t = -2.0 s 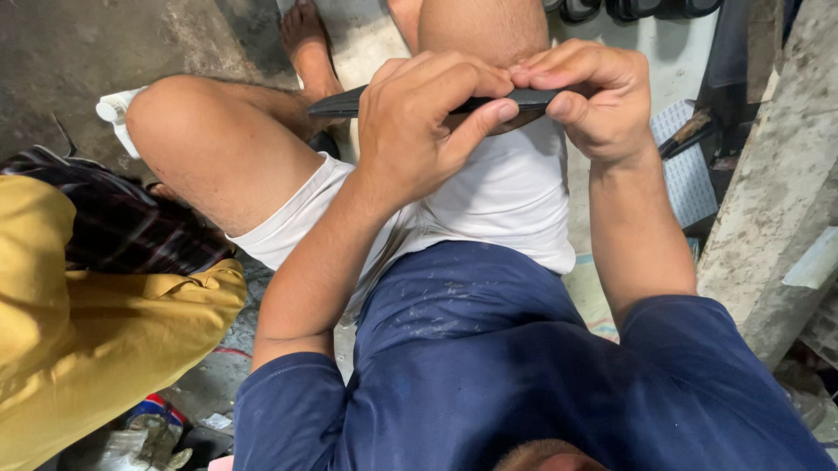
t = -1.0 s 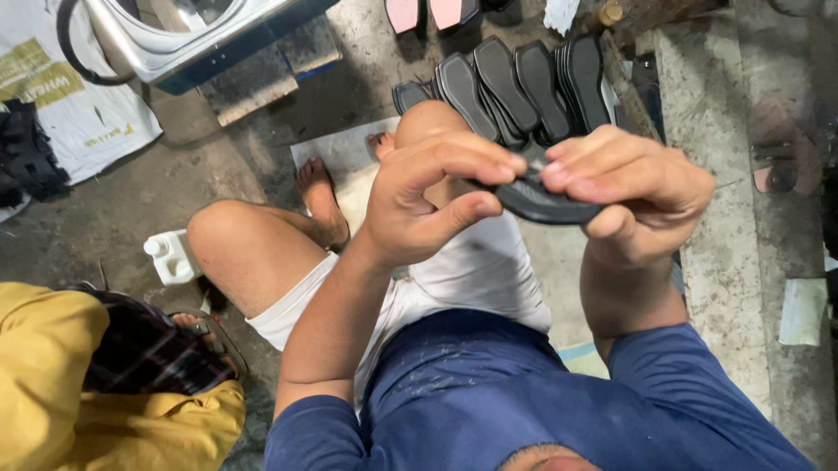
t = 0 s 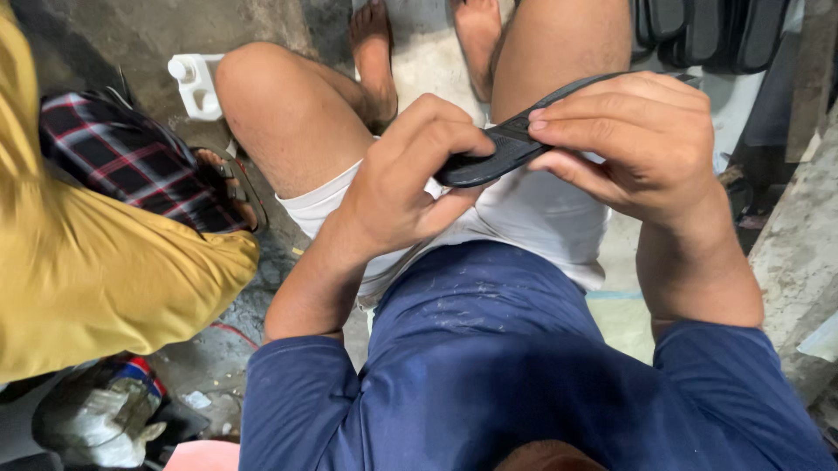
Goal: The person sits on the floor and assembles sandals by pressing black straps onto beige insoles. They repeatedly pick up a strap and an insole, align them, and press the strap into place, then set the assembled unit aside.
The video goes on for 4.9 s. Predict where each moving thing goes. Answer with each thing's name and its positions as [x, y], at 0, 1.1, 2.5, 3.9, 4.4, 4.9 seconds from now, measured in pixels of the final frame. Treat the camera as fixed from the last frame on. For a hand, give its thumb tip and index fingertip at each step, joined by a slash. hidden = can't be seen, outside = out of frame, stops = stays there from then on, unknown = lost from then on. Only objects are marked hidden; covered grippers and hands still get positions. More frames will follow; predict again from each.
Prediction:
black assembled sandal sole: [530, 131] [527, 109] [536, 95] [511, 114] stops
left hand: [482, 176]/[482, 142] [502, 153]/[507, 119] [516, 131]/[524, 107] [513, 128]/[507, 120] [518, 141]/[508, 125] [531, 139]/[512, 120]
right hand: [520, 157]/[537, 126] [539, 138]/[550, 115] [550, 130]/[561, 113] [574, 126]/[584, 109] [574, 123]/[584, 107] [577, 116]/[590, 98]

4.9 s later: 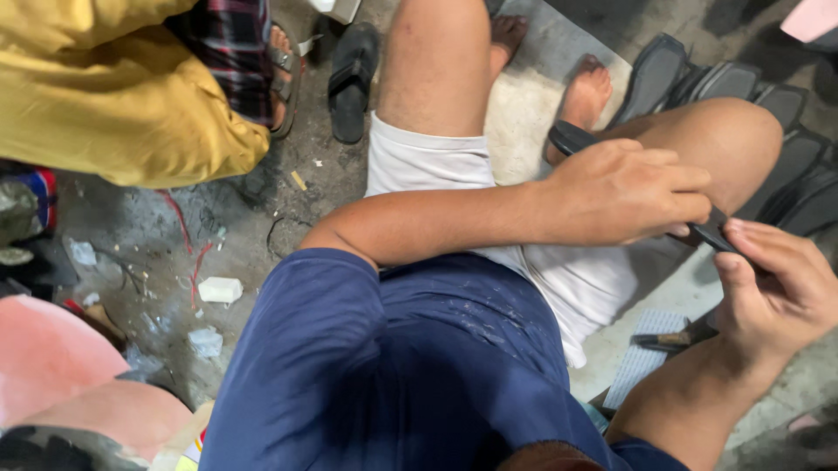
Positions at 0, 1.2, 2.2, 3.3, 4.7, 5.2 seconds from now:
black assembled sandal sole: [668, 203] [732, 222] outside outside [772, 56] hidden
left hand: [684, 239]/[685, 215] [690, 211]/[712, 194] outside [755, 312]/[830, 278] outside outside
right hand: [719, 243]/[739, 237] [764, 274]/[774, 251] outside [818, 360]/outside [790, 166]/[791, 152] unknown

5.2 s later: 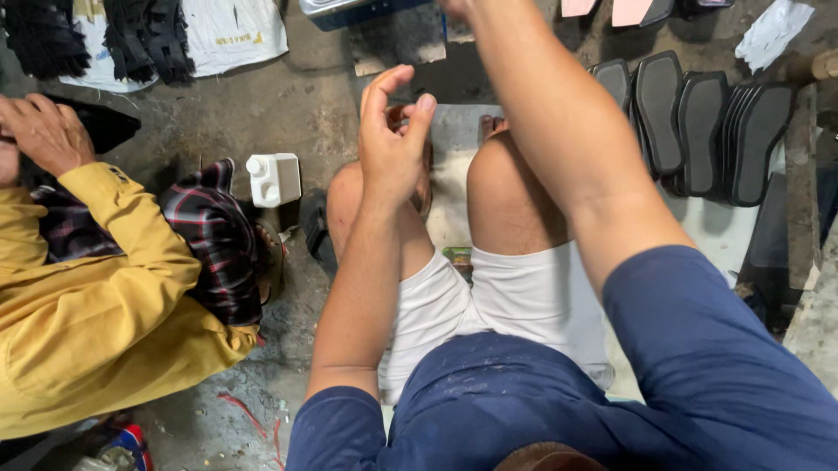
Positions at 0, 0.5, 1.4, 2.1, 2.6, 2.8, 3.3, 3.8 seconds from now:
black assembled sandal sole: hidden hidden [548, 263] [558, 271] [561, 273] [566, 271] [577, 273] [579, 272]
left hand: [431, 104]/[410, 76] [434, 110]/[399, 71] [503, 276]/[500, 259] [513, 289]/[514, 275] [521, 297]/[527, 279] [527, 301]/[533, 280] [547, 323]/[550, 295] [549, 327]/[548, 304]

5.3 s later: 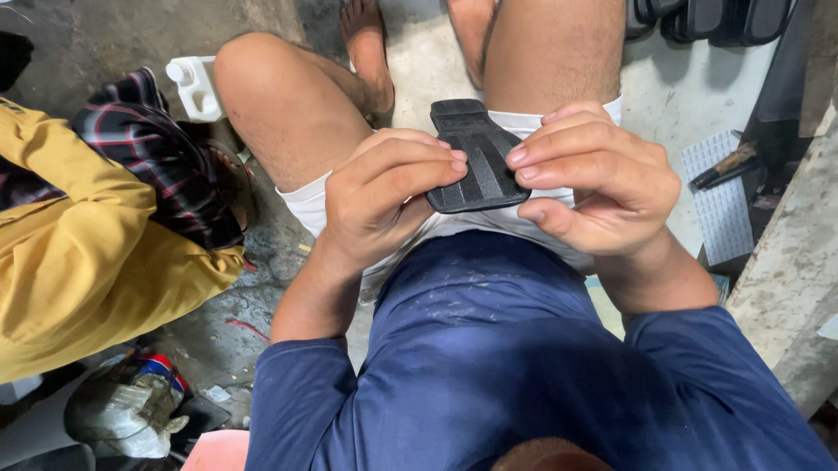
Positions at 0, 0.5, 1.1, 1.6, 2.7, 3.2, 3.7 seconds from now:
black assembled sandal sole: [474, 160] [418, 152] [458, 25] [553, 14] hidden outside outside
left hand: [457, 188]/[460, 164] [391, 152]/[378, 123] [447, 1]/outside outside outside outside [799, 307]/outside
right hand: [518, 208]/[533, 174] [488, 197]/[496, 126] [553, 158]/[568, 121] [569, 48]/[570, 50] unknown

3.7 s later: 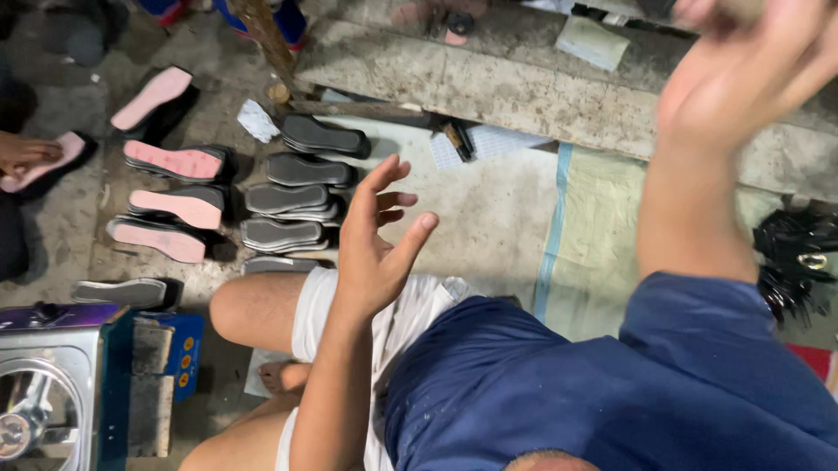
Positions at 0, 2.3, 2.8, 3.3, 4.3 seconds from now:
black rubber outsole: hidden [291, 319] [291, 319] [291, 310] [99, 337]
beige insole with black edging: hidden [111, 392] [123, 379] [134, 366] [229, 328]
right hand: [651, 63]/[648, 39] [111, 345]/[69, 353] [227, 348]/[177, 345] [302, 305]/[292, 288] [69, 326]/[75, 308]

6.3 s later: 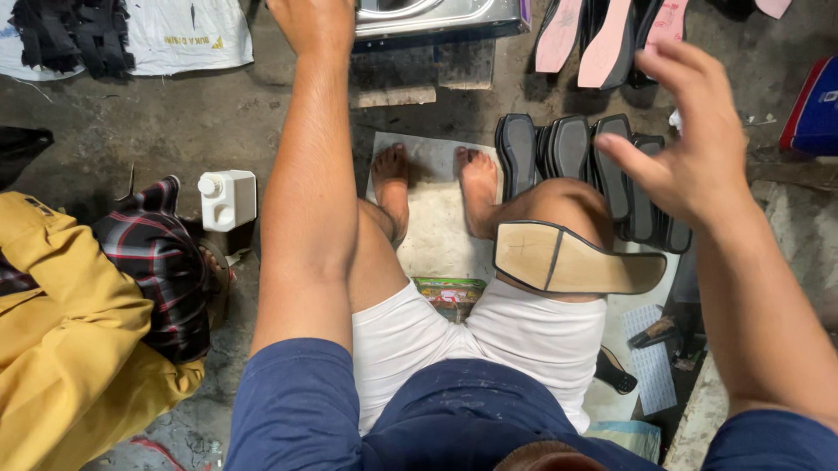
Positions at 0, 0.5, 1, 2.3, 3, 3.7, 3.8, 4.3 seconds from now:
black rubber outsole: hidden hidden [780, 350] [627, 337] [632, 348] [612, 349] [605, 345] [568, 275]
beige insole with black edging: [576, 262] [576, 262] [588, 262] [626, 319] [613, 299] [606, 296] [600, 292] [609, 261]
right hand: [603, 142]/[652, 64] [712, 275]/[749, 239] outside [675, 370]/[692, 334] [667, 346]/[692, 331] [643, 346]/[674, 328] [637, 346]/[671, 324] [606, 358]/[617, 324]

